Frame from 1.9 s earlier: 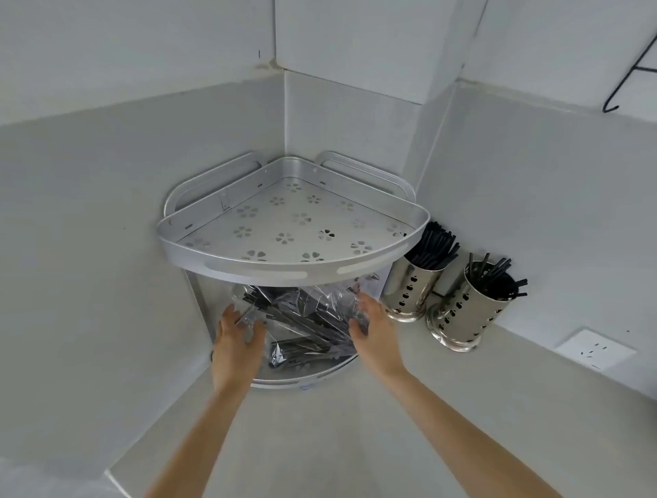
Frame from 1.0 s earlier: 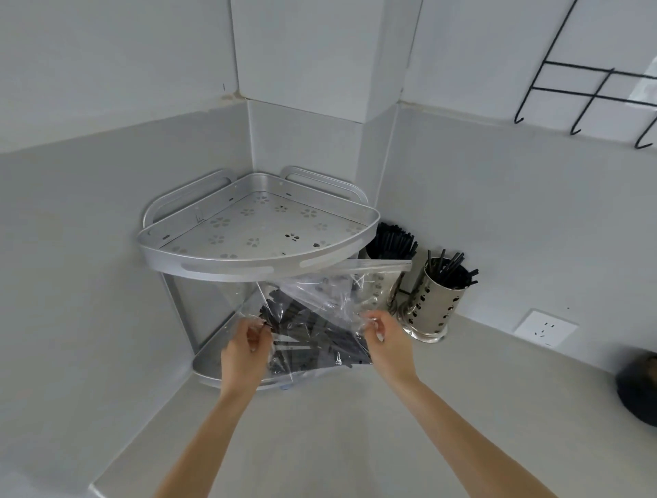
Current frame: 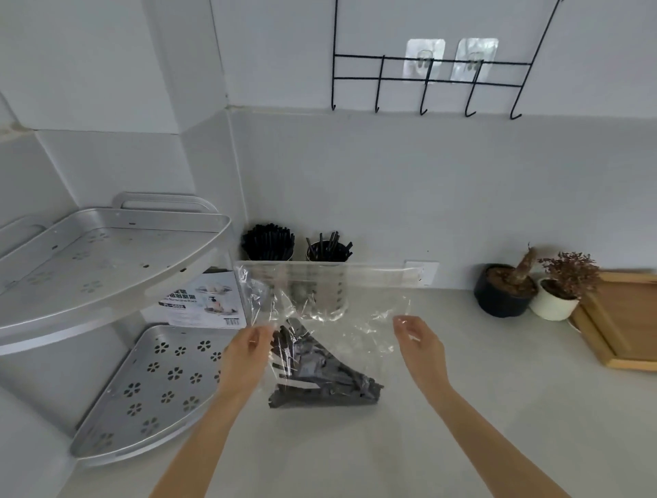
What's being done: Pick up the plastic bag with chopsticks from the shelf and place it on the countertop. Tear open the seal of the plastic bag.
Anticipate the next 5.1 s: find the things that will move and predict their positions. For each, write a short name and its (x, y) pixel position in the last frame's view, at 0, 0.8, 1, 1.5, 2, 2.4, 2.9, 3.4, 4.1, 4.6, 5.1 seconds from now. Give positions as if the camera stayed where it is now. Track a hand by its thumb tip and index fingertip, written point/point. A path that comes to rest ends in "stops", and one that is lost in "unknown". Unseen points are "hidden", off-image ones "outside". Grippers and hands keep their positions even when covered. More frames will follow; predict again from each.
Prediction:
clear plastic bag: (328, 331) (333, 330) (333, 332) (343, 334) (366, 333) (371, 331) (358, 341) (366, 338) (363, 339) (357, 347) (352, 346)
bundle of black chopsticks: (318, 375) (327, 375) (327, 376) (340, 383) (340, 389) (342, 390) (347, 390) (347, 392) (345, 392) (354, 392) (352, 391)
left hand: (271, 321)/(273, 336) (253, 284)/(260, 287) (254, 284)/(261, 292) (280, 284)/(287, 287) (307, 310)/(318, 302) (304, 321)/(320, 302) (302, 317)/(313, 305) (301, 314)/(313, 305) (302, 315)/(317, 315) (294, 317)/(309, 305) (292, 317)/(307, 307)
right hand: (396, 320)/(391, 319) (414, 281)/(409, 286) (413, 281)/(417, 270) (336, 297)/(338, 276) (308, 313)/(308, 299) (313, 307)/(313, 306) (338, 283)/(336, 282) (327, 320)/(335, 306) (320, 318)/(329, 305) (344, 275)/(342, 274) (369, 295)/(368, 291)

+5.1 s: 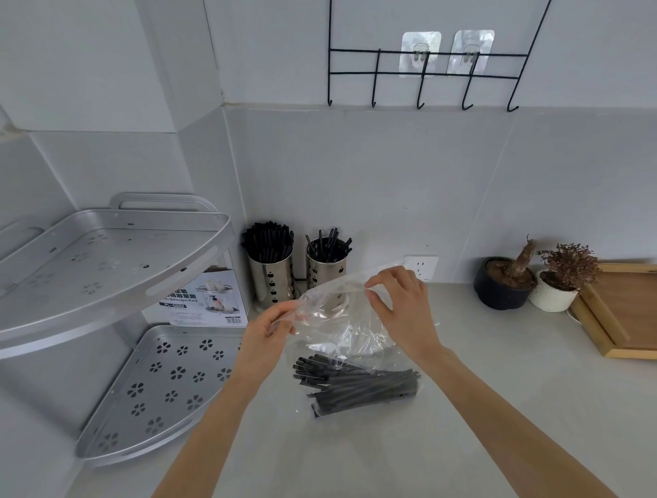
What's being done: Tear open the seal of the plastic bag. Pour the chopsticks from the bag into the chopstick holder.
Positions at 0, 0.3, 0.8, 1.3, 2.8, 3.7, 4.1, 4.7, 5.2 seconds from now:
clear plastic bag: (354, 342) (349, 342) (338, 337) (338, 340) (337, 332) (331, 318) (334, 317) (334, 320) (347, 293)
bundle of black chopsticks: (355, 386) (351, 385) (335, 383) (335, 386) (331, 385) (329, 380) (329, 378) (335, 384) (358, 355)
left hand: (293, 314)/(308, 304) (286, 310)/(302, 296) (275, 297)/(290, 288) (273, 298)/(286, 288) (267, 280)/(284, 300) (262, 274)/(278, 279) (270, 277)/(271, 276) (311, 378)/(264, 356) (325, 350)/(315, 344)
right hand: (370, 290)/(369, 287) (372, 279)/(371, 282) (366, 270)/(372, 271) (389, 284)/(390, 281) (397, 263)/(391, 258) (389, 348)/(389, 325) (392, 354)/(388, 351) (392, 356)/(388, 355) (408, 310)/(401, 309)

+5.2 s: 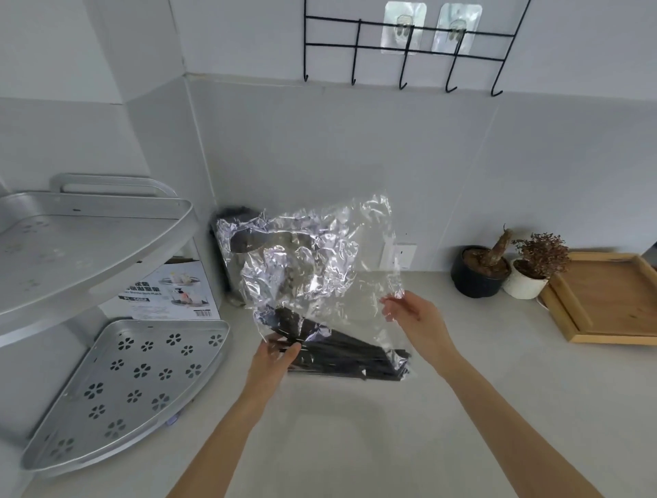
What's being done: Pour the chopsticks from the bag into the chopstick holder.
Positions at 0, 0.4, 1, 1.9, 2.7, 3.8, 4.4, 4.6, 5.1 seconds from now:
clear plastic bag: (323, 285) (334, 222) (344, 187) (377, 162) (382, 184) (373, 175) (358, 183) (356, 182) (355, 190)
bundle of black chopsticks: (334, 349) (353, 308) (352, 258) (356, 231) (360, 224) stops
left hand: (300, 345)/(290, 338) (314, 302)/(312, 300) (312, 250)/(311, 244) (326, 224)/(329, 226) (328, 231)/(326, 230) (315, 257)/(310, 247) (324, 256)/(322, 251) (310, 222)/(313, 223) (334, 227)/(342, 232)
right hand: (385, 303)/(379, 302) (407, 249)/(398, 247) (406, 242)/(395, 244) (417, 232)/(400, 232) (393, 265)/(395, 235) (409, 243)/(406, 223) (407, 241)/(399, 225) (406, 242)/(400, 226) (412, 228)/(406, 217)

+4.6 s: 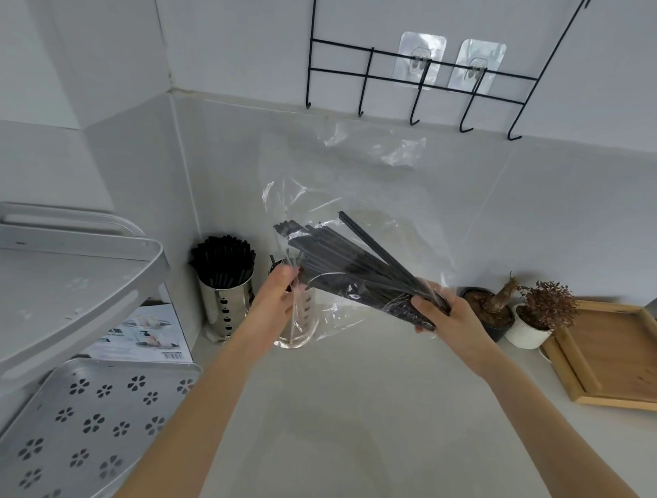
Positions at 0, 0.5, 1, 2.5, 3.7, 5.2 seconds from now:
clear plastic bag: (357, 226) (356, 232) (352, 253) (361, 228) (363, 197) (366, 188)
bundle of black chopsticks: (356, 271) (361, 266) (355, 270) (342, 239) (334, 219) (333, 217)
left hand: (302, 268)/(306, 264) (329, 272)/(337, 274) (358, 297)/(358, 285) (369, 249)/(375, 253) (361, 221)/(370, 212) (321, 242)/(338, 244)
right hand: (411, 299)/(404, 282) (417, 281)/(411, 267) (409, 272)/(407, 258) (389, 175)/(397, 170) (379, 113)/(389, 109) (371, 102)/(381, 100)

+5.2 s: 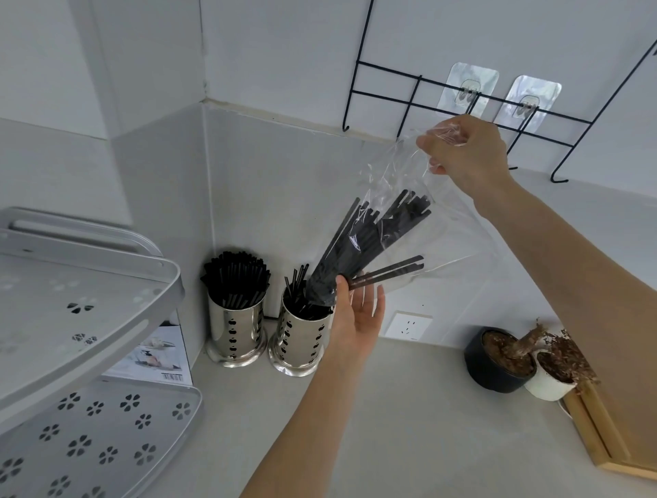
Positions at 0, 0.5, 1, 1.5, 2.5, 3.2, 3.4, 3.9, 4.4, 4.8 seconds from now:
clear plastic bag: (400, 221) (401, 218) (393, 214) (382, 202) (377, 195) (384, 199) (384, 198) (385, 197) (390, 197) (362, 190)
bundle of black chopsticks: (361, 249) (358, 251) (349, 254) (343, 253) (333, 265) (330, 267) (332, 270) (323, 286) (328, 280) (324, 288)
left hand: (345, 272)/(363, 276) (339, 266)/(364, 263) (340, 271)/(356, 263) (332, 270)/(350, 260) (334, 269)/(360, 257) (321, 272)/(343, 256) (330, 271)/(363, 261) (275, 260)/(289, 255) (322, 234)/(324, 222) (303, 231)/(305, 228)
right hand: (418, 133)/(428, 131) (422, 134)/(431, 131) (415, 131)/(448, 113) (415, 132)/(438, 125) (408, 161)/(402, 160) (384, 254)/(373, 238) (348, 273)/(345, 254) (371, 255)/(356, 242) (380, 256)/(369, 249) (384, 242)/(378, 228)

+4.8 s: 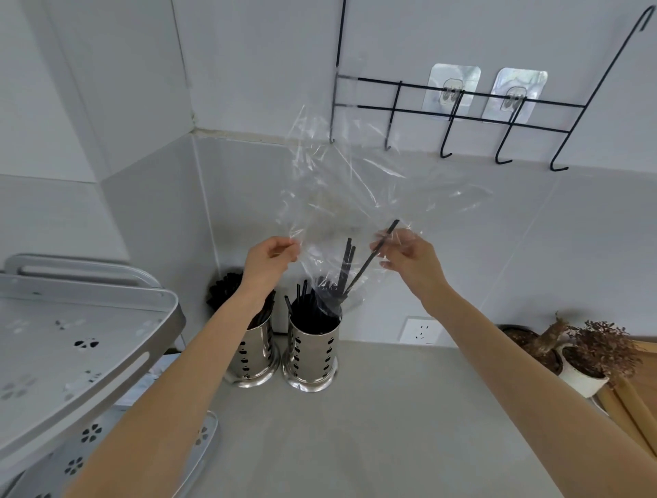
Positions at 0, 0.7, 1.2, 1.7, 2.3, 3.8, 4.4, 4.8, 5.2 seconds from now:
clear plastic bag: (354, 200) (301, 188) (309, 187) (305, 179) (302, 192) (311, 180) (326, 124) (330, 94) (314, 105)
left hand: (300, 247)/(302, 243) (274, 256)/(272, 252) (303, 284)/(302, 273) (319, 297)/(318, 283) (344, 301)/(342, 299) (320, 293)/(319, 290) (312, 277)/(302, 253) (310, 258)/(309, 239) (337, 278)/(306, 256)
right hand: (383, 250)/(374, 237) (365, 231)/(358, 224) (372, 226)/(367, 220) (374, 221)/(368, 221) (366, 220)/(362, 219) (376, 213)/(369, 209) (399, 178)/(394, 173) (408, 161)/(403, 155) (390, 162)/(384, 156)

